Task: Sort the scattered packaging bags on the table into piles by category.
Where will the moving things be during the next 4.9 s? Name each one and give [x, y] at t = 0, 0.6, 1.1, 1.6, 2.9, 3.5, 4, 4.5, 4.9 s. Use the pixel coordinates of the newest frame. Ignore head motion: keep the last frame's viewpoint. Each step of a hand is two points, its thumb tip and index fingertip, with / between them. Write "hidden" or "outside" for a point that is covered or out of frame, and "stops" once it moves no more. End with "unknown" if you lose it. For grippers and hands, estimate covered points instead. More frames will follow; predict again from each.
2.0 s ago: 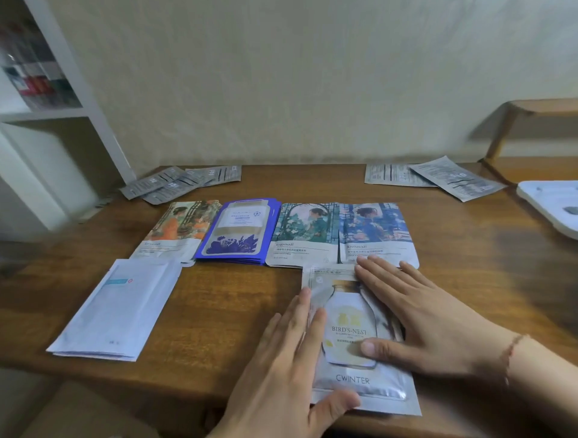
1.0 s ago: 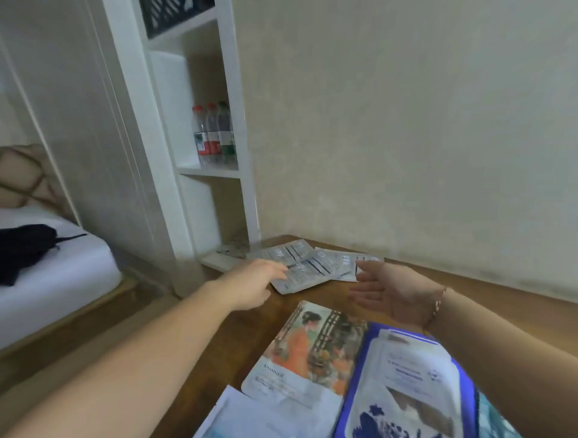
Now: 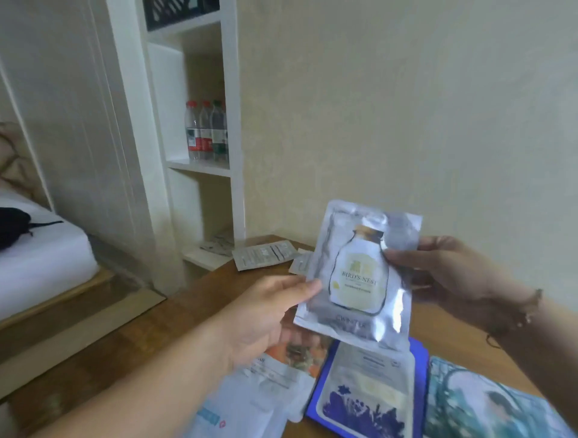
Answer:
silver Bird's Nest mask packet: [359, 274] outside outside hidden hidden hidden hidden hidden hidden
silver Bird's Nest mask packet: [265, 255] [265, 255] [265, 255] [265, 255] [268, 254] [275, 274] [330, 273] outside outside
right hand: [381, 262]/[372, 261] outside outside unknown

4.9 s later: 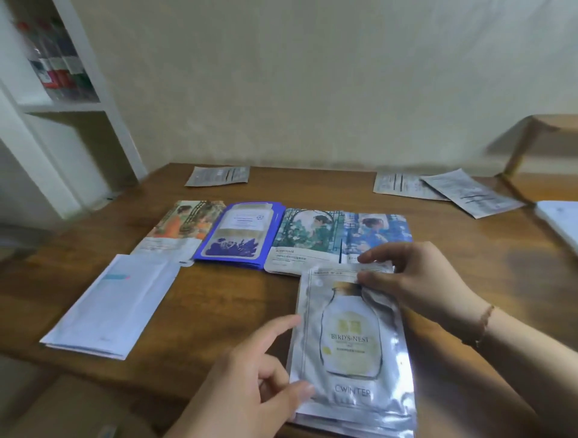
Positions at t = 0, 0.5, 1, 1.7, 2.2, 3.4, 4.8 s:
silver Bird's Nest mask packet: [351, 341] [347, 341] [345, 322] [345, 322] [345, 322] [345, 322] hidden
silver Bird's Nest mask packet: [219, 175] [219, 175] [219, 175] [212, 173] [216, 164] [333, 166] [352, 365]
stack of silver mask packets: [352, 423] [346, 346] [345, 322] [345, 322] [345, 322] [345, 322] [350, 364]
right hand: [357, 274]/[360, 262] [358, 393]/[351, 266] [360, 292]/[347, 257] [232, 178]/[229, 179] [241, 155]/[248, 158] [368, 162]/[363, 149] [325, 326]/[325, 277]

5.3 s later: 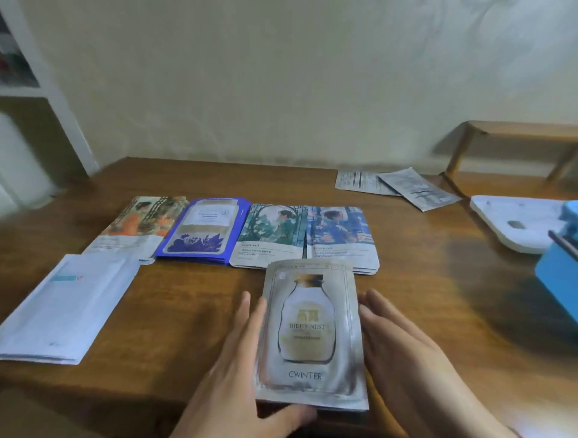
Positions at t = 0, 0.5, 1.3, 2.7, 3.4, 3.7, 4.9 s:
silver Bird's Nest mask packet: [310, 331] [329, 286] hidden hidden hidden hidden hidden
silver Bird's Nest mask packet: [419, 189] [419, 189] [416, 183] [313, 326] [318, 330] [317, 317] hidden
silver Bird's Nest mask packet: [363, 182] [363, 182] [363, 182] [363, 182] [363, 182] [363, 182] [379, 175]
stack of silver mask packets: [310, 336] [312, 321] [312, 321] [312, 321] [317, 338] [316, 323] hidden
right hand: [346, 320]/[353, 292] [389, 214]/[409, 188] [400, 197]/[405, 191] [355, 322]/[355, 280] [324, 289]/[318, 259] [332, 277]/[322, 244] [397, 186]/[395, 182]

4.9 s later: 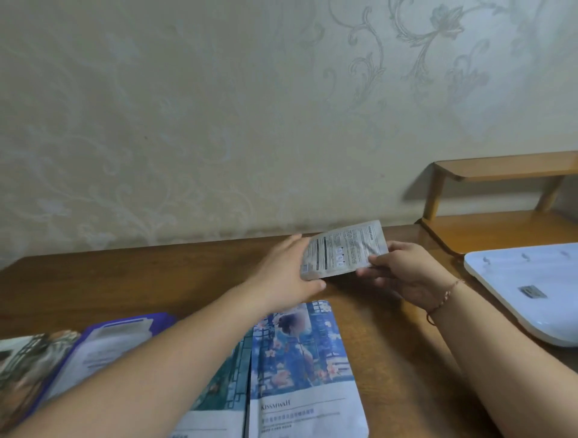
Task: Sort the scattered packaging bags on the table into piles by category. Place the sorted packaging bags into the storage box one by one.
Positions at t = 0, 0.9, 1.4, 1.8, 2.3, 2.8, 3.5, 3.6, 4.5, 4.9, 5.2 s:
silver Bird's Nest mask packet: [344, 249] outside outside outside outside outside hidden hidden hidden hidden hidden
blue plastic storage box: outside outside outside outside outside outside outside outside [409, 254] [265, 245] [265, 236]
left hand: [328, 279]/[312, 232] outside outside outside outside outside outside outside [336, 200]/[326, 183] [195, 210]/[193, 206] [185, 200]/[175, 201]
right hand: [369, 259]/[366, 253] outside/[344, 382] outside outside outside outside outside outside [549, 218]/[543, 206] [325, 226]/[325, 222] [322, 210]/[338, 208]

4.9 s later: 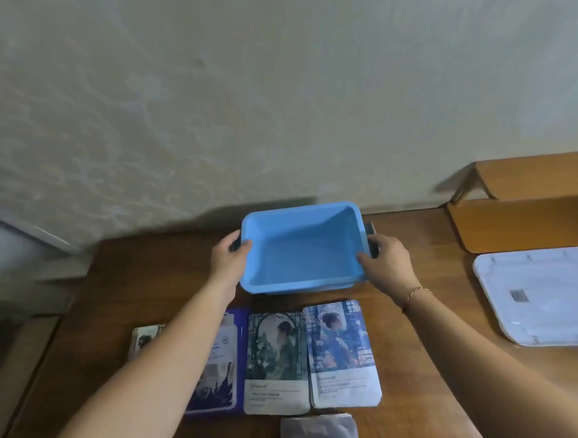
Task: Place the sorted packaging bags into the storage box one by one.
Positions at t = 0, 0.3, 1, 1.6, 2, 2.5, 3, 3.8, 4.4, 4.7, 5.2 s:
stack of silver mask packets: [319, 427] [319, 427] outside outside outside outside [437, 414] outside outside [389, 389] [298, 235]
left hand: [249, 240]/[243, 227] [240, 235]/[228, 225] outside outside outside outside/[350, 415] [432, 424]/[392, 379] [408, 421]/[387, 386] outside/[407, 437] [342, 358]/[337, 350] [263, 219]/[262, 223]
right hand: [359, 254]/[359, 242] [359, 247]/[372, 233] outside outside outside outside [478, 430]/[471, 392] outside outside [408, 377]/[398, 355] [310, 219]/[311, 223]

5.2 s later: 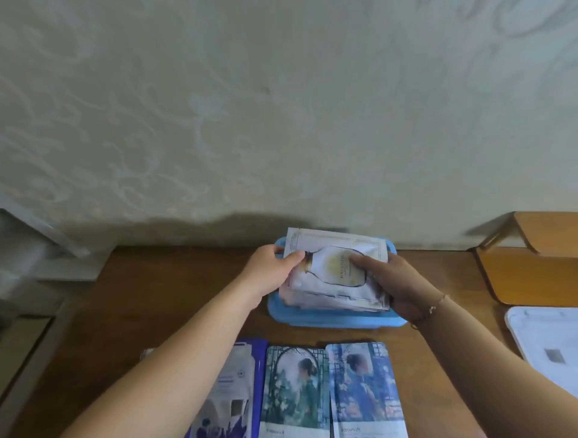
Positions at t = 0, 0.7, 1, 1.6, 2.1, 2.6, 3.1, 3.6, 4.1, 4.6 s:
stack of silver mask packets: [334, 269] [320, 294] [324, 294] [321, 296] [318, 295] [332, 300] [330, 300] [332, 299] [329, 304] [341, 302]
blue plastic storage box: [334, 294] [334, 294] [334, 294] [334, 294] [327, 284] [341, 287] [340, 288] [349, 289] [358, 289] [353, 291]
left hand: [302, 249]/[297, 251] [299, 269]/[302, 244] [304, 294]/[317, 276] [296, 303]/[313, 277] [271, 276]/[270, 272] [288, 282]/[283, 276] [289, 283]/[284, 279] [289, 285]/[280, 270] [293, 286]/[284, 272] [290, 290]/[276, 273]
right hand: [351, 255]/[349, 258] [326, 284]/[341, 292] [337, 308]/[341, 280] [340, 301]/[335, 263] [381, 298]/[384, 284] [358, 261]/[368, 278] [347, 267]/[355, 288] [401, 279]/[396, 270] [310, 305]/[303, 272] [364, 284]/[363, 261]

